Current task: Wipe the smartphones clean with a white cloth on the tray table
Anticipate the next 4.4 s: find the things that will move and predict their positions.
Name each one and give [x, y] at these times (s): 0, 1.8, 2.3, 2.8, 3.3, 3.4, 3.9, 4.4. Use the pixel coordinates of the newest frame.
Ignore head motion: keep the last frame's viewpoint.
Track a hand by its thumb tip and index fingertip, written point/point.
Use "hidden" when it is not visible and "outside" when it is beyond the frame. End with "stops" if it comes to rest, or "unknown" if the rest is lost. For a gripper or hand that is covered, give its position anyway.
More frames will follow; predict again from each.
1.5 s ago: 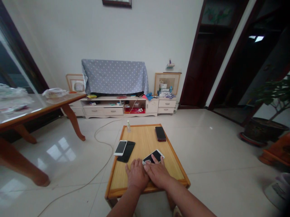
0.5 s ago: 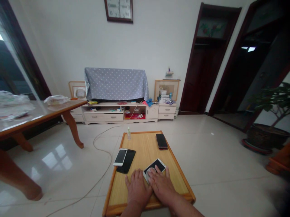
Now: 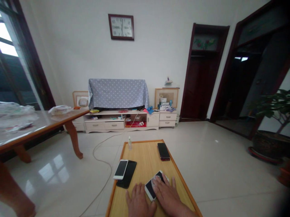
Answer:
small white cloth: [157, 179] [153, 181] [153, 184] [156, 188] [156, 190] [162, 183] [162, 188] [161, 189]
right hand: [156, 187]/[152, 181] [152, 185]/[149, 180] [153, 190]/[149, 185] [156, 194]/[151, 188] [157, 196]/[152, 191] [162, 190]/[158, 184] [162, 193]/[157, 188] [161, 195]/[156, 191]

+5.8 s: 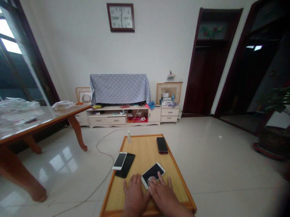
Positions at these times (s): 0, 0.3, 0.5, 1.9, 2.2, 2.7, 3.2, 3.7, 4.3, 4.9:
small white cloth: [151, 180] [154, 174] [149, 175] [149, 167] [149, 167] [144, 174] [146, 177] [149, 179] [162, 171] [165, 172]
right hand: [153, 183]/[149, 180] [153, 178]/[151, 174] [151, 179]/[147, 175] [149, 171]/[146, 168] [148, 172]/[147, 167] [146, 178]/[142, 173] [148, 181]/[143, 176] [152, 183]/[147, 179] [162, 177]/[159, 172] [163, 178]/[161, 173]

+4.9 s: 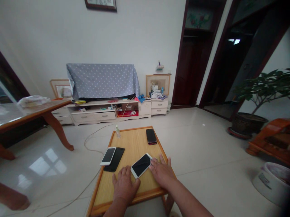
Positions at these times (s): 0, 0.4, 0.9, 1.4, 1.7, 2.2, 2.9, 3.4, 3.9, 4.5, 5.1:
small white cloth: [152, 162] [149, 161] [149, 159] [145, 159] [138, 163] [142, 156] [135, 164] [132, 168] [135, 169] [146, 163] [149, 160]
right hand: [149, 167]/[149, 163] [148, 166]/[146, 162] [147, 164]/[145, 160] [143, 164]/[141, 161] [138, 167]/[135, 164] [141, 161]/[139, 157] [136, 168]/[133, 164] [134, 172]/[131, 167] [137, 173]/[133, 169] [146, 169]/[143, 164] [149, 166]/[148, 158]

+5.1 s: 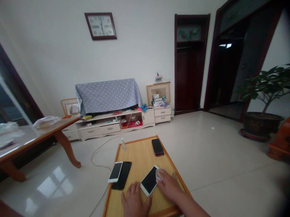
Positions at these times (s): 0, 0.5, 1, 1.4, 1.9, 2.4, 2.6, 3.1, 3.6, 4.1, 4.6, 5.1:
small white cloth: [158, 174] [158, 173] [158, 170] [157, 169] [157, 170] [155, 171] [158, 169] [150, 176] [150, 178] [144, 187] [141, 189] [140, 191]
left hand: [147, 196]/[139, 183] [146, 195]/[144, 184] [142, 191]/[143, 185] [140, 192]/[141, 187] [138, 192]/[140, 187] [140, 192]/[140, 187] [140, 192]/[142, 190] stops
right hand: [159, 180]/[156, 172] [158, 175]/[155, 173] [159, 172]/[156, 168] [159, 168]/[156, 165] [157, 169]/[155, 167] [156, 171]/[153, 170] [159, 168]/[156, 168] [153, 174]/[150, 176] [153, 181]/[148, 175] [147, 188]/[141, 186] [143, 191]/[138, 187] [143, 190]/[137, 187]

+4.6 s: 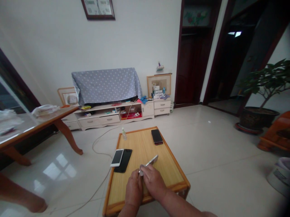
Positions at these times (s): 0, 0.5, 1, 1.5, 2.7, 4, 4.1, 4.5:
small white cloth: [141, 172] [140, 174] [141, 172] [141, 171] [160, 153] [162, 153] [161, 153] [149, 164]
left hand: [140, 176]/[142, 172] [140, 175]/[143, 171] [140, 175]/[143, 172] [141, 175]/[143, 171] [140, 168]/[141, 173] [145, 171]/[146, 170] stops
right hand: [144, 173]/[139, 170] [144, 173]/[138, 170] [145, 172]/[140, 171] [144, 172]/[139, 170] [158, 153]/[156, 154] [161, 152]/[162, 156] [160, 153]/[161, 157] [150, 164]/[147, 166]

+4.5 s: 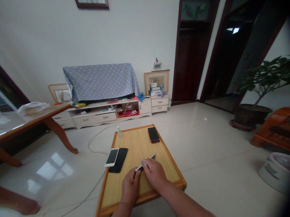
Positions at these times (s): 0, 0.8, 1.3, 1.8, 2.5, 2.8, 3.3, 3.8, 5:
small white cloth: [144, 164] [143, 162] [138, 168] [136, 168] [140, 165] [146, 158] [154, 152] [154, 152] [155, 150]
right hand: [145, 165]/[142, 166] [144, 161]/[143, 165] [139, 166]/[137, 168] [138, 167]/[137, 170] [142, 163]/[140, 166] [148, 158]/[146, 159] [154, 152]/[153, 153] [154, 151]/[152, 152] [155, 148]/[154, 148]

